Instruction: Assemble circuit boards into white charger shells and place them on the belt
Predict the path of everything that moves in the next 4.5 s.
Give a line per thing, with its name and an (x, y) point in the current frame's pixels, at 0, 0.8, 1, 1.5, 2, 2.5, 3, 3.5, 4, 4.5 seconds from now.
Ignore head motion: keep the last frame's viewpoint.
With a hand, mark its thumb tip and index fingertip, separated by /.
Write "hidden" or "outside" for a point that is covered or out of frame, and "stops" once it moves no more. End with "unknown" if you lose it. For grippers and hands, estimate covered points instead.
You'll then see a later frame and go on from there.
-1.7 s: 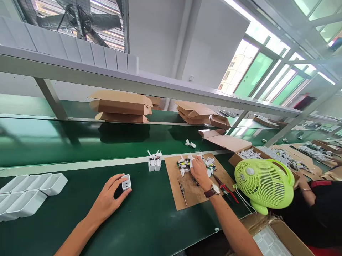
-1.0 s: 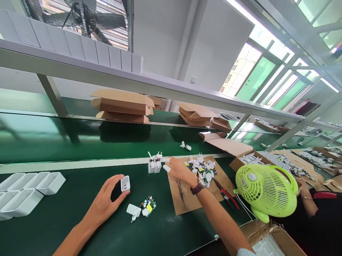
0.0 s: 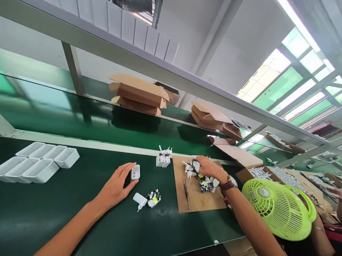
circuit board with white plug: (153, 198) (153, 198) (153, 198) (153, 198) (153, 198) (153, 198) (155, 183) (167, 174) (160, 176) (158, 176)
left hand: (135, 178)/(136, 163) (137, 182)/(135, 161) (139, 188)/(137, 161) (140, 187)/(136, 161) (140, 187)/(136, 162) (140, 187)/(136, 161) (140, 187)/(136, 160) (136, 181)/(135, 160) (139, 182)/(143, 166) (137, 183)/(143, 167)
right hand: (202, 167)/(193, 162) (160, 186)/(149, 178) (152, 187)/(147, 178) (155, 182)/(150, 178) (155, 183)/(150, 181) (158, 179)/(152, 179) (152, 192)/(149, 182) (160, 181)/(160, 168) (157, 185)/(153, 174) (157, 187)/(151, 177)

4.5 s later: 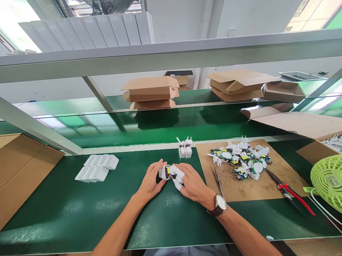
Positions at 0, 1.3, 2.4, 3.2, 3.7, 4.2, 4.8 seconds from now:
white charger shell: (163, 172) (170, 175) (169, 175) (168, 174) (171, 174) (171, 175) (168, 156)
left hand: (163, 176)/(164, 162) (166, 180)/(166, 163) (166, 178)/(165, 165) (164, 176)/(163, 176) (169, 181)/(165, 166) (168, 182)/(165, 167) (169, 161)/(161, 148)
right hand: (181, 179)/(171, 170) (178, 175)/(172, 168) (175, 178)/(169, 175) (174, 179)/(171, 172) (175, 170)/(169, 170) (173, 172)/(169, 172) (191, 158)/(193, 147)

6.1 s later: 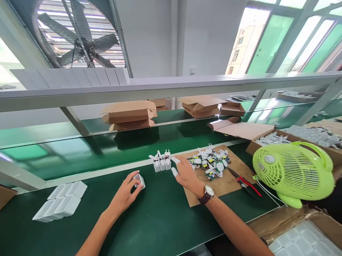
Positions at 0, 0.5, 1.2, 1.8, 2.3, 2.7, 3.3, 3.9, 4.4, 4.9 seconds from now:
white charger shell: (139, 181) (140, 186) (139, 185) (140, 184) (139, 185) (142, 190) stops
circuit board with white plug: hidden (197, 159) (158, 184) (154, 186) (153, 176) (152, 176) (145, 187) stops
left hand: (140, 184)/(139, 187) (142, 190)/(142, 189) (141, 189)/(142, 188) (142, 190)/(139, 178) (142, 189)/(136, 174) (147, 195)/(144, 182) (143, 190)/(142, 179) (145, 190)/(144, 179) stops
right hand: (177, 168)/(170, 160) (201, 160)/(194, 159) (163, 183)/(161, 183) (160, 191)/(156, 183) (161, 182)/(154, 171) (159, 182)/(156, 168) (154, 192)/(147, 181) stops

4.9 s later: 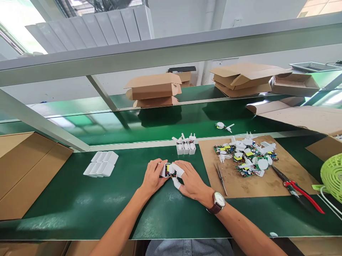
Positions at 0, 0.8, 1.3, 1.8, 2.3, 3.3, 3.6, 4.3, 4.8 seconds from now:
circuit board with white plug: (220, 125) (220, 125) (220, 125) (199, 128) (211, 156) stops
left hand: (169, 171)/(167, 160) (168, 171)/(167, 160) (170, 173)/(168, 162) (169, 171)/(168, 160) (166, 169)/(162, 156) (160, 167)/(154, 152) (160, 168)/(164, 166) (159, 165)/(162, 169) (160, 165)/(162, 165)
right hand: (178, 175)/(170, 165) (177, 176)/(170, 166) (187, 162)/(185, 150) (201, 133)/(202, 129) (227, 157)/(218, 155) (175, 174)/(168, 172) stops

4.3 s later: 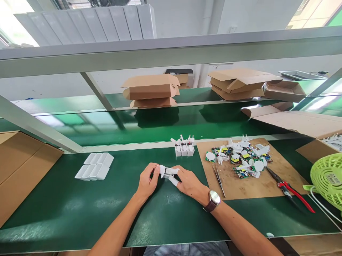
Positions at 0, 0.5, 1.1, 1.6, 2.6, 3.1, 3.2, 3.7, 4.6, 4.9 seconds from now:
white charger shell: (168, 173) (167, 172) (169, 175) (170, 175) (169, 174) (159, 159) (164, 154) (173, 151) stops
white charger shell: (100, 172) (100, 172) (100, 172) (100, 172) (100, 172) (100, 172) (100, 172) (100, 172) (161, 165) (160, 169)
left hand: (158, 167)/(160, 171) (158, 167)/(161, 168) (170, 180)/(161, 164) (170, 180)/(165, 164) (168, 179)/(166, 164) (164, 162)/(158, 150) (167, 156)/(159, 142) (143, 163)/(138, 149) (165, 169)/(160, 172) (164, 175)/(161, 175)
right hand: (172, 178)/(170, 174) (172, 178)/(167, 174) (171, 171)/(165, 169) (171, 173)/(165, 171) (171, 173)/(165, 170) (174, 177)/(167, 170) (173, 179)/(166, 174) (172, 186)/(162, 184) (205, 162)/(200, 158) (219, 159)/(211, 155)

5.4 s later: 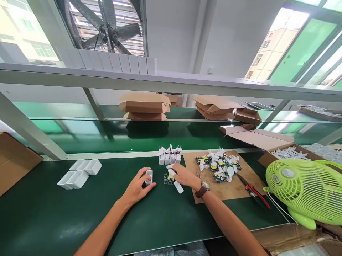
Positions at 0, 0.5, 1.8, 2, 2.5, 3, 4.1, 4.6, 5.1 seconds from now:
white charger shell: (149, 176) (150, 178) (154, 178) (154, 178) (154, 179) (154, 180) (154, 180) (157, 182) (151, 181)
circuit board with white plug: (169, 178) (168, 178) (162, 177) (161, 177) (160, 177) (160, 178) (159, 178) (160, 182) (154, 180)
left hand: (153, 182)/(150, 182) (154, 185)/(152, 171) (157, 181)/(157, 166) (157, 181)/(157, 166) (157, 182)/(158, 168) (158, 183)/(159, 169) (158, 183)/(159, 169) (159, 185)/(162, 171) (155, 181)/(156, 168)
right hand: (171, 171)/(167, 173) (177, 181)/(168, 171) (169, 183)/(166, 170) (169, 183)/(164, 172) (169, 184)/(162, 174) (168, 185)/(162, 173) (169, 185)/(161, 176) (163, 188)/(162, 174) (162, 184)/(155, 177)

